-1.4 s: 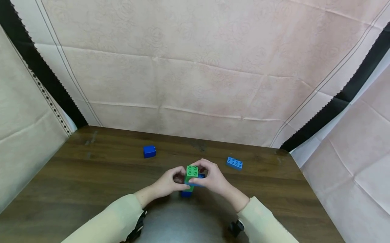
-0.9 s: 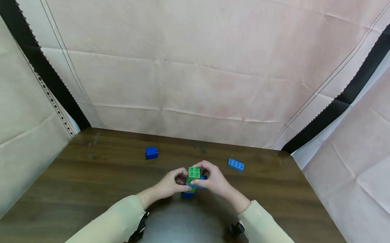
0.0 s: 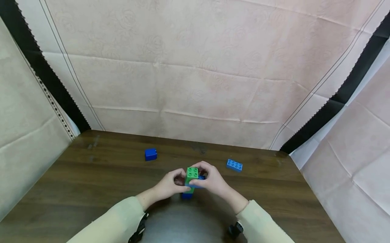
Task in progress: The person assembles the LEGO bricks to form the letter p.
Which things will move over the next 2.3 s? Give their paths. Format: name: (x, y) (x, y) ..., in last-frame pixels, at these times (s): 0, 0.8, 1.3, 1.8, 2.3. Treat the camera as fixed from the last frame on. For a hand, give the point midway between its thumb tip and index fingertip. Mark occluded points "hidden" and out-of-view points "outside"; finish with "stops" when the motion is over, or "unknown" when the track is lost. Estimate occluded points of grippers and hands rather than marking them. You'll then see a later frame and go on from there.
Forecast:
green and blue LEGO stack: (191, 184) (191, 183) (189, 185) (185, 185) (179, 185)
left hand: (188, 184) (188, 184) (186, 185) (181, 185) (177, 186)
right hand: (189, 175) (188, 175) (194, 160) (188, 148) (178, 146)

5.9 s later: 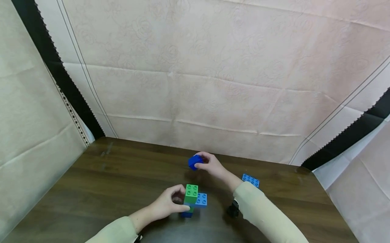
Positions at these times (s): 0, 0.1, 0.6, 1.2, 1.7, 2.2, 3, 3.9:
green and blue LEGO stack: (191, 201) (191, 201) (191, 201) (196, 196) stops
dark blue square LEGO brick: (195, 162) (198, 162) (208, 163) (217, 167) (223, 172) (219, 181) (215, 186) (215, 186)
left hand: (187, 201) (188, 201) (188, 202) (193, 197) (194, 195) stops
right hand: (193, 161) (195, 161) (205, 162) (214, 166) (220, 173) (217, 182) (212, 186) (211, 187)

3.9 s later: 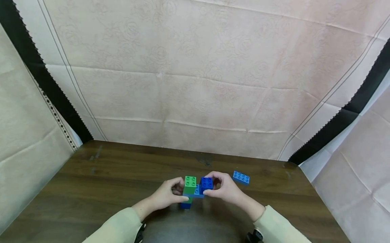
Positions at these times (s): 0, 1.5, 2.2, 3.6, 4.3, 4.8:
right hand: (202, 186) (222, 183) (242, 173) (242, 176) (241, 170) (240, 170)

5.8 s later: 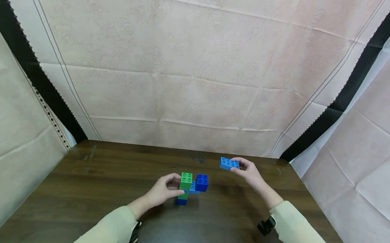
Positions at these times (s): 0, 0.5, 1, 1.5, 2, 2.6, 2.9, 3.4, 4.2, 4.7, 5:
light blue flat LEGO brick: (229, 164) (222, 163) (211, 164) (200, 168) (195, 173) stops
right hand: (229, 165) (223, 165) (211, 165) (201, 168) (195, 172) stops

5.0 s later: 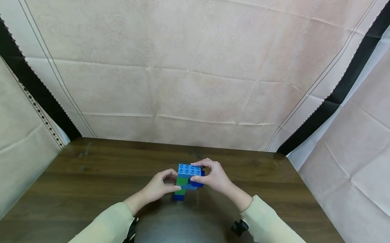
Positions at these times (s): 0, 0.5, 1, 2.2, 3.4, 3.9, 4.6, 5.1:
green and blue LEGO stack: (182, 185) (182, 186) (182, 185) (181, 186) (190, 180) (196, 174) (195, 178) (193, 179)
dark blue square LEGO brick: (198, 184) (198, 184) (197, 184) (198, 184) (207, 172) (213, 166) (210, 166) (206, 169)
light blue flat LEGO brick: (190, 171) (189, 171) (189, 170) (189, 171) (198, 159) (205, 152) (200, 156) (198, 159)
left hand: (180, 182) (180, 182) (180, 183) (179, 183) (186, 188) (189, 186) (192, 192) (189, 193)
right hand: (190, 171) (188, 171) (181, 170) (184, 170) (204, 160) (211, 154) (205, 156) (203, 161)

